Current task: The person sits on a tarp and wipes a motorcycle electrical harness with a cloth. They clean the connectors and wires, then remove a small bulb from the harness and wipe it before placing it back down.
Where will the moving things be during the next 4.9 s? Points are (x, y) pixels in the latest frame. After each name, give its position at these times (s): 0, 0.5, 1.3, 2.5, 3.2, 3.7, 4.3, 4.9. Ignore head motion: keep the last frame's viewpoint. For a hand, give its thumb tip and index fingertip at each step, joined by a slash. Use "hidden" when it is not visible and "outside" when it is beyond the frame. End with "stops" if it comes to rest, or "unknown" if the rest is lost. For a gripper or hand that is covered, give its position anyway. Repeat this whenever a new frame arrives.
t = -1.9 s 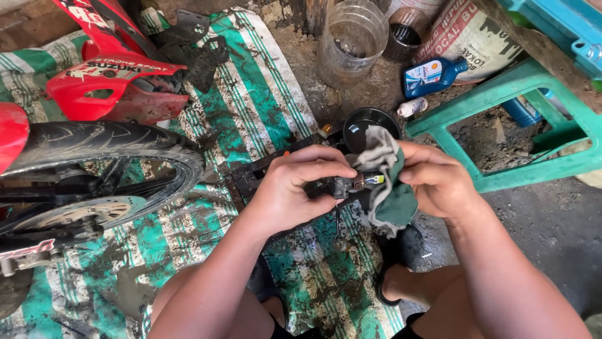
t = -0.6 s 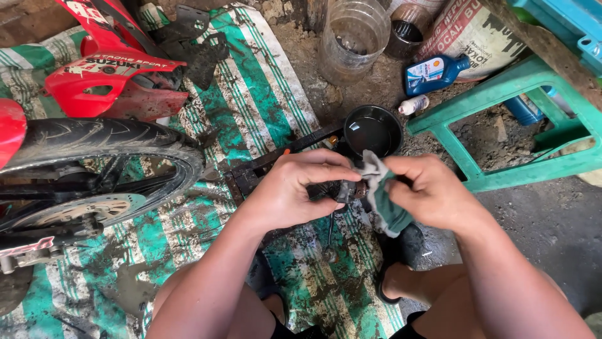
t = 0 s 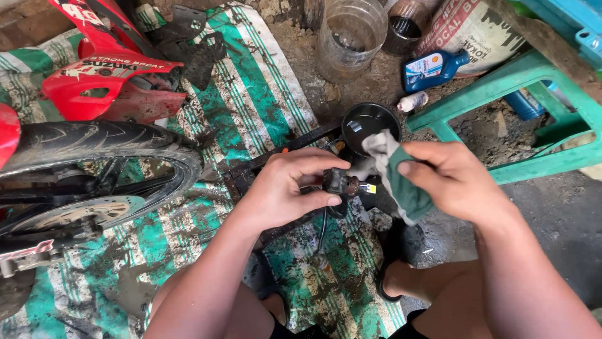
black wiring harness with bulbs: (339, 183) (346, 171) (349, 189) (329, 164) (322, 158) (325, 158) (329, 152) (326, 148)
green and grey cloth: (399, 177) (392, 182) (405, 174) (359, 166) (349, 164) (388, 170) (353, 156) (369, 155)
left hand: (337, 200)/(350, 166) (345, 190)/(346, 158) (338, 208)/(364, 175) (339, 179)/(331, 148) (336, 170)/(321, 140) (332, 170)/(321, 141) (348, 169)/(333, 137) (344, 166)/(324, 136)
right hand: (400, 178)/(383, 170) (389, 167)/(385, 158) (413, 175)/(398, 160) (365, 186)/(355, 184) (366, 194)/(352, 186) (393, 152)/(397, 152) (352, 154)/(355, 141) (366, 157)/(370, 148)

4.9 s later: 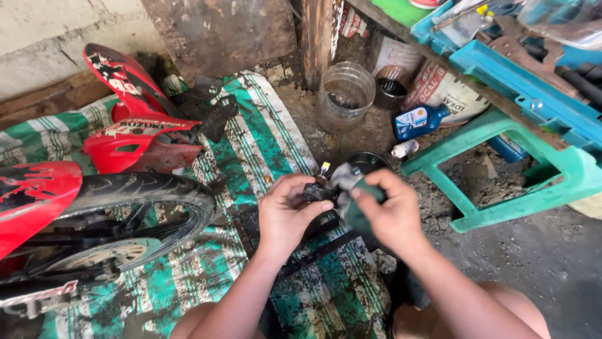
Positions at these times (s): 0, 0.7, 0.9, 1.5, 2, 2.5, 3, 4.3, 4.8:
black wiring harness with bulbs: (318, 191) (318, 194) (321, 197) (322, 198) (318, 192) (316, 190) (313, 190) (331, 203) (324, 201)
green and grey cloth: (357, 196) (358, 209) (364, 202) (350, 208) (341, 193) (363, 205) (334, 191) (345, 224) (368, 190)
left hand: (334, 206)/(316, 180) (333, 209)/(316, 183) (337, 210)/(321, 185) (336, 210)/(321, 186) (330, 202)/(317, 184) (312, 190)/(313, 177) (311, 184)/(318, 178) (333, 197)/(334, 188) (326, 212)/(327, 193)
right hand: (354, 198)/(356, 189) (349, 201)/(353, 198) (362, 191)/(364, 187) (351, 191)/(346, 188) (342, 198)/(337, 197) (365, 198)/(354, 188) (351, 209)/(330, 197) (339, 206)/(338, 186) (382, 177)/(384, 158)

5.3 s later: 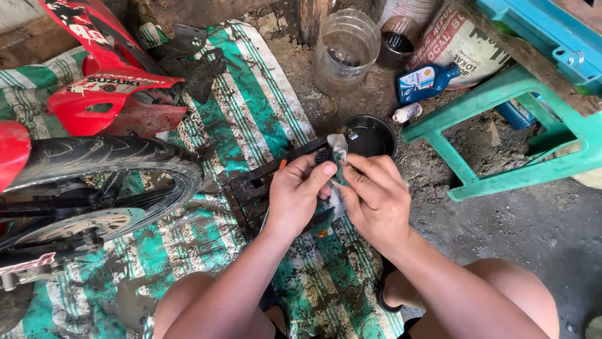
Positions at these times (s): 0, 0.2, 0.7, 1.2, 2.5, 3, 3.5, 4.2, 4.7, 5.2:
black wiring harness with bulbs: (325, 158) (328, 162) (330, 161) (334, 178) (334, 173) (334, 177) (326, 182) (357, 140) (325, 159) (326, 162)
green and grey cloth: (335, 184) (339, 179) (344, 175) (355, 182) (342, 191) (345, 192) (345, 197) (372, 165) (340, 178) (347, 191)
left hand: (334, 165)/(333, 167) (337, 172)/(334, 169) (338, 180)/(326, 161) (342, 190)/(332, 163) (333, 181)/(336, 158) (331, 188)/(334, 162) (332, 192)/(329, 161) (357, 181)/(349, 170) (342, 177)/(330, 163) (331, 183)/(334, 154)
right hand: (336, 179)/(340, 165) (335, 183)/(341, 158) (350, 174)/(351, 164) (360, 162)/(353, 150) (356, 166)/(342, 151) (345, 186)/(336, 158) (341, 187)/(332, 155) (386, 143)/(381, 125) (345, 180)/(345, 167) (348, 197)/(342, 166)

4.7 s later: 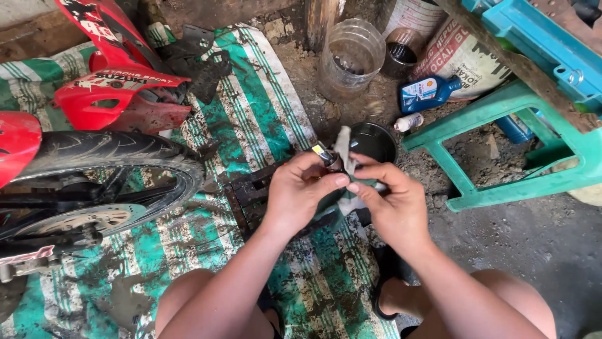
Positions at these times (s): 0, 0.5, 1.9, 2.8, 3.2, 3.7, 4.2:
black wiring harness with bulbs: (331, 164) (333, 167) (344, 170) (342, 171) (330, 165) (351, 168) (351, 172)
green and grey cloth: (346, 184) (353, 196) (345, 200) (345, 203) (385, 168) (353, 190) (375, 192)
left hand: (348, 183)/(337, 168) (337, 189)/(341, 160) (348, 195)/(337, 156) (338, 184)/(334, 156) (326, 173)/(335, 148) (343, 177)/(342, 157) (339, 177)/(344, 154)
right hand: (351, 186)/(351, 173) (354, 202)/(349, 172) (344, 196)/(353, 170) (338, 191)/(350, 178) (409, 197)/(392, 131) (362, 186)/(361, 164) (379, 186)/(379, 146)

